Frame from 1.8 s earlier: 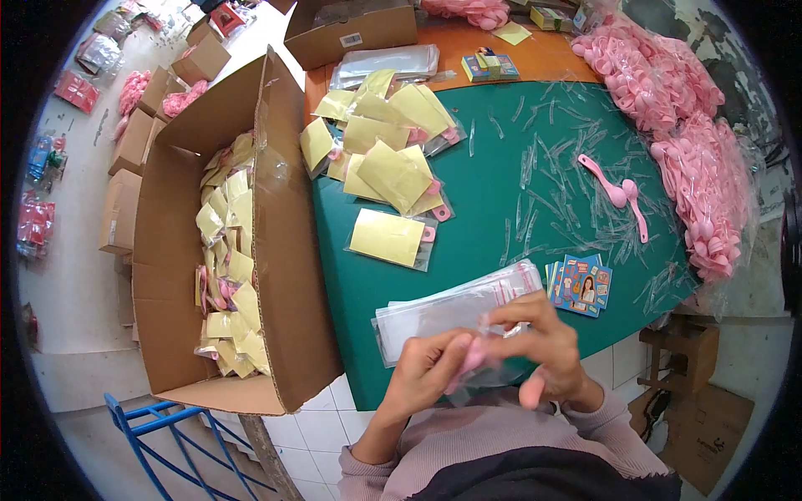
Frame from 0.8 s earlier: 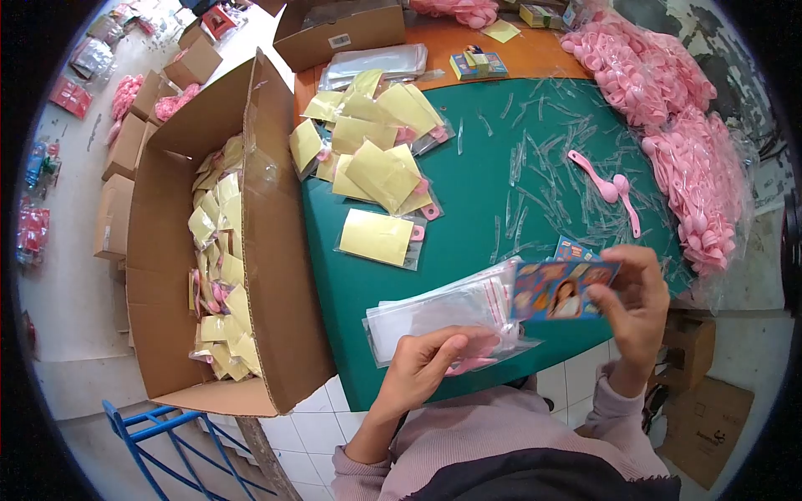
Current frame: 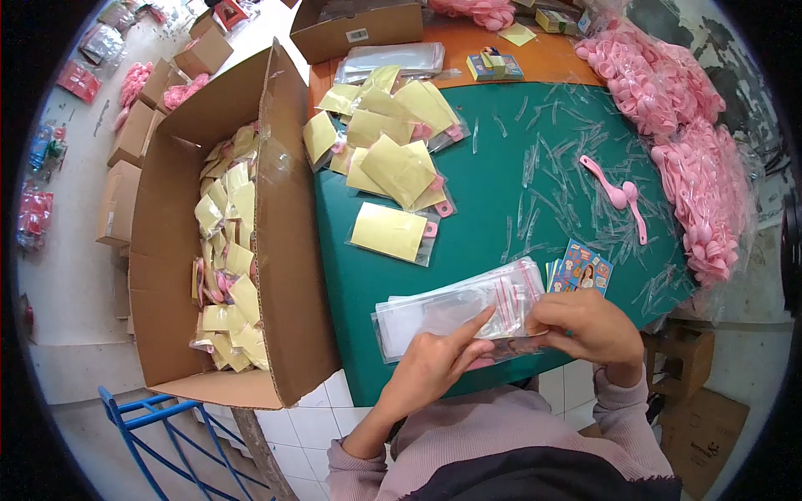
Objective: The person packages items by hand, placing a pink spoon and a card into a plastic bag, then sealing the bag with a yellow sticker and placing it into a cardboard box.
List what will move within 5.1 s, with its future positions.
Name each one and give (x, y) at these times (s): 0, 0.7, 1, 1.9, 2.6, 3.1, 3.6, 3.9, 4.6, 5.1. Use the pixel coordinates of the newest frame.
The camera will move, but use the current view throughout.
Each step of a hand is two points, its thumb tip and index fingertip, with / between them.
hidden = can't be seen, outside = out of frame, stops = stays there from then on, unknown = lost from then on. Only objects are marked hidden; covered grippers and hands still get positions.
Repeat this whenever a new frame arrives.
printed card with yellow back: (511, 347) (495, 339) (485, 335) (452, 286) (452, 289) (456, 301) (459, 313) (460, 315) (402, 189) (402, 189)
pink plastic spoon: (481, 361) (483, 366) (476, 353) (485, 312) (474, 326) (477, 341) (486, 352) (486, 353) hidden hidden
clear plastic bag: (504, 351) (496, 349) (488, 341) (460, 296) (457, 303) (461, 316) (461, 319) (461, 320) (406, 191) (406, 191)
pink plastic spoon: (605, 183) (605, 183) (605, 183) (605, 183) (605, 183) (605, 183) (605, 183) (605, 183) (598, 174) (619, 159)
left hand: (489, 350)/(492, 307) (494, 352)/(477, 288) (435, 364)/(422, 307) (453, 370)/(439, 330) (443, 355)/(422, 317) (441, 367)/(454, 357) (454, 374)/(452, 363) (451, 365)/(442, 355) (405, 268)/(381, 222) (449, 310)/(449, 290)
right hand: (535, 346)/(538, 330) (502, 349)/(508, 328) (508, 337)/(507, 326) (490, 376)/(485, 364) (548, 374)/(545, 361) (487, 366)/(484, 342) (495, 359)/(495, 353) (494, 350)/(500, 342) (592, 186)/(593, 168) (626, 146)/(623, 134)

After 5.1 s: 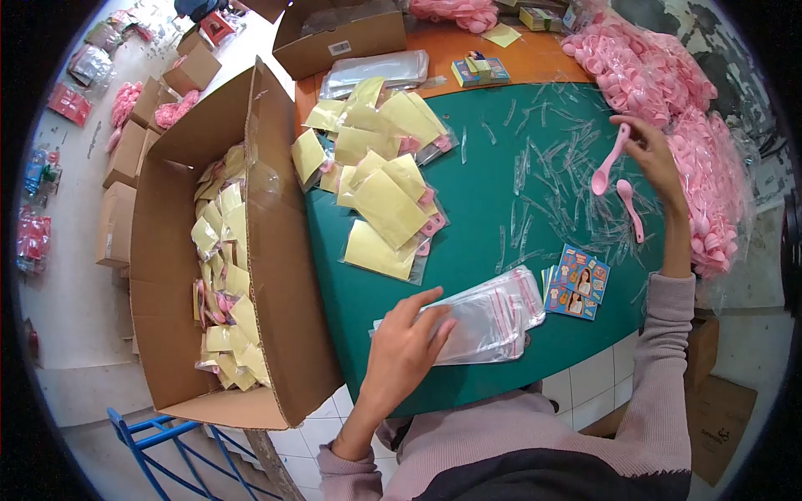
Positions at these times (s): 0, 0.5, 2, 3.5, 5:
pink plastic spoon: (612, 158) (612, 196) (520, 306) (451, 367) (481, 350)
clear plastic bag: (464, 321) (462, 319) (448, 348) (468, 354) (491, 339)
printed card with yellow back: (583, 273) (583, 273) hidden (591, 273) (487, 330)
left hand: (445, 325)/(443, 305) (460, 303)/(458, 290) (469, 325)/(466, 292) (463, 333)/(484, 323) (446, 365)/(438, 310)
right hand: (617, 144)/(614, 133) (651, 196)/(652, 186) (554, 282)/(567, 270) (599, 286)/(607, 268) (516, 334)/(521, 324)

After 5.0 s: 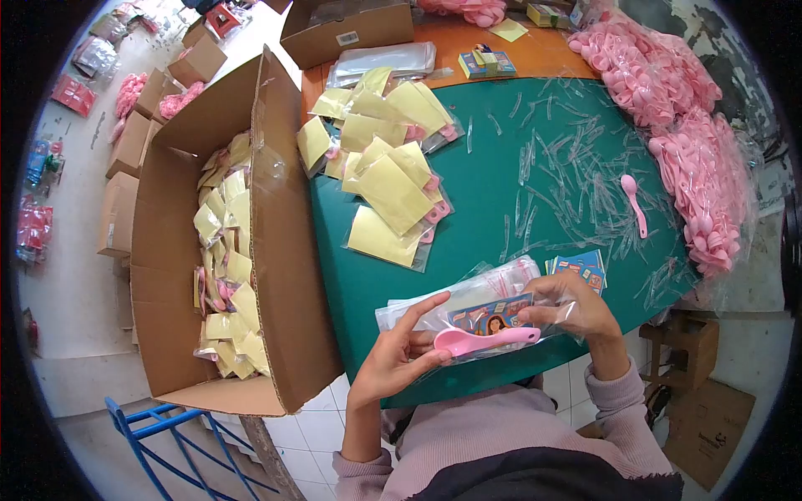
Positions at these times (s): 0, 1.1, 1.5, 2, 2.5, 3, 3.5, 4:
pink plastic spoon: (484, 339) (474, 321) (468, 339) (476, 332) (487, 350) (490, 352) hidden hidden
clear plastic bag: (495, 328) (454, 296) (452, 317) (457, 314) (462, 322) (463, 323) (441, 236) (418, 189)
printed card with yellow back: (491, 317) (450, 282) (448, 298) (450, 294) (460, 314) (461, 318) (441, 237) (414, 189)
left hand: (448, 354)/(441, 297) (425, 355)/(402, 317) (438, 360)/(414, 319) (445, 372)/(461, 359) (450, 373)/(448, 361) (451, 363)/(440, 352) (439, 310)/(409, 254) (460, 322)/(458, 296)
right hand: (520, 323)/(525, 314) (454, 375)/(457, 363) (504, 415)/(501, 402) (530, 338)/(534, 300) (498, 362)/(496, 350) (499, 345)/(504, 342) (538, 289)/(544, 248) (658, 213)/(661, 210)

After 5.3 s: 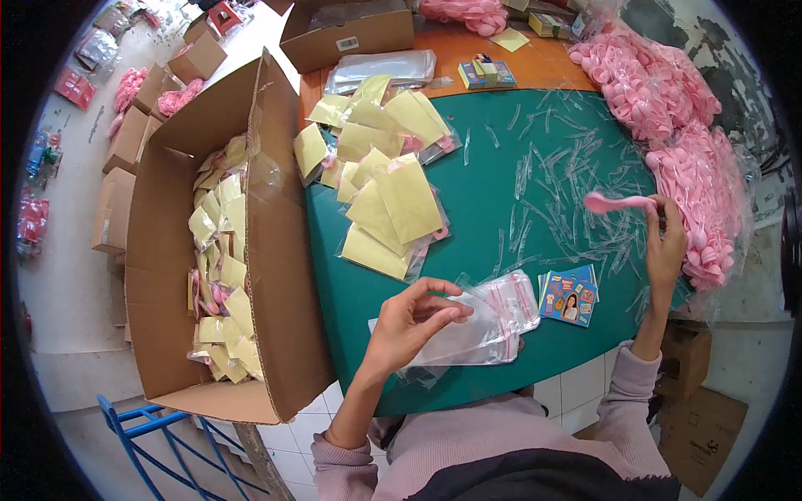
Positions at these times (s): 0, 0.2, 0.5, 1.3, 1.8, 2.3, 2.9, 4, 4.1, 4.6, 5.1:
pink plastic spoon: (620, 203) (572, 238) (526, 286) (488, 329) (488, 336) (486, 346) (494, 347) (479, 356) (480, 356) (457, 395) (448, 359)
clear plastic bag: (442, 336) (455, 330) (458, 334) (486, 327) (484, 338) (475, 354) (481, 360) (470, 367) (470, 366) (443, 397) (436, 353)
printed card with yellow back: (569, 301) (569, 301) (569, 301) (569, 301) (569, 301) (569, 301) (569, 301) (569, 301) (569, 301) (569, 301) (594, 282)
left hand: (457, 313)/(456, 293) (472, 315)/(467, 292) (472, 316)/(468, 289) (469, 329)/(490, 316) (473, 309)/(486, 305) (477, 317)/(487, 319) (488, 326)/(489, 324) (486, 352)/(488, 330) (485, 351)/(487, 329) (417, 407)/(444, 375) (423, 332)/(439, 319)
right hand: (649, 205)/(653, 200) (615, 228)/(619, 217) (566, 263)/(576, 249) (641, 172)/(644, 165) (528, 308)/(516, 275) (516, 333)/(509, 297) (509, 347)/(503, 311) (596, 233)/(602, 210) (602, 231)/(614, 198) (606, 297)/(609, 267) (613, 279)/(619, 265)

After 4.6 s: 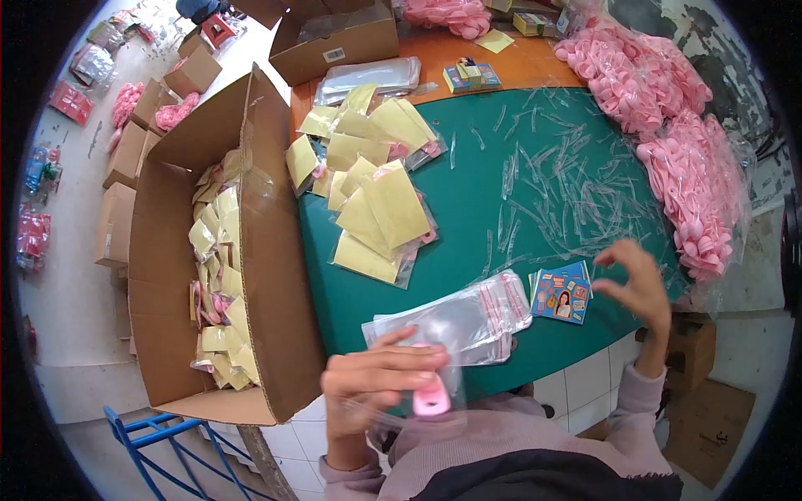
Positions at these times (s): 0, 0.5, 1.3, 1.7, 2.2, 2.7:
pink plastic spoon: (430, 391) (429, 355) (395, 371) (442, 364) (467, 380) (460, 355)
clear plastic bag: (424, 395) (421, 353) (398, 377) (447, 366) (472, 368) (473, 349)
printed card with yellow back: (560, 298) (583, 279) (559, 282) (479, 347) (480, 350) (471, 341)
left hand: (397, 404)/(426, 373) (407, 332)/(423, 320) (367, 363)/(404, 349) (444, 344)/(456, 345) (482, 358)/(484, 300) (444, 366)/(414, 301)
right hand: (598, 293)/(600, 262) (604, 274)/(609, 259) (597, 272)/(593, 247) (539, 321)/(528, 302) (494, 358)/(487, 343) (500, 345)/(519, 337)

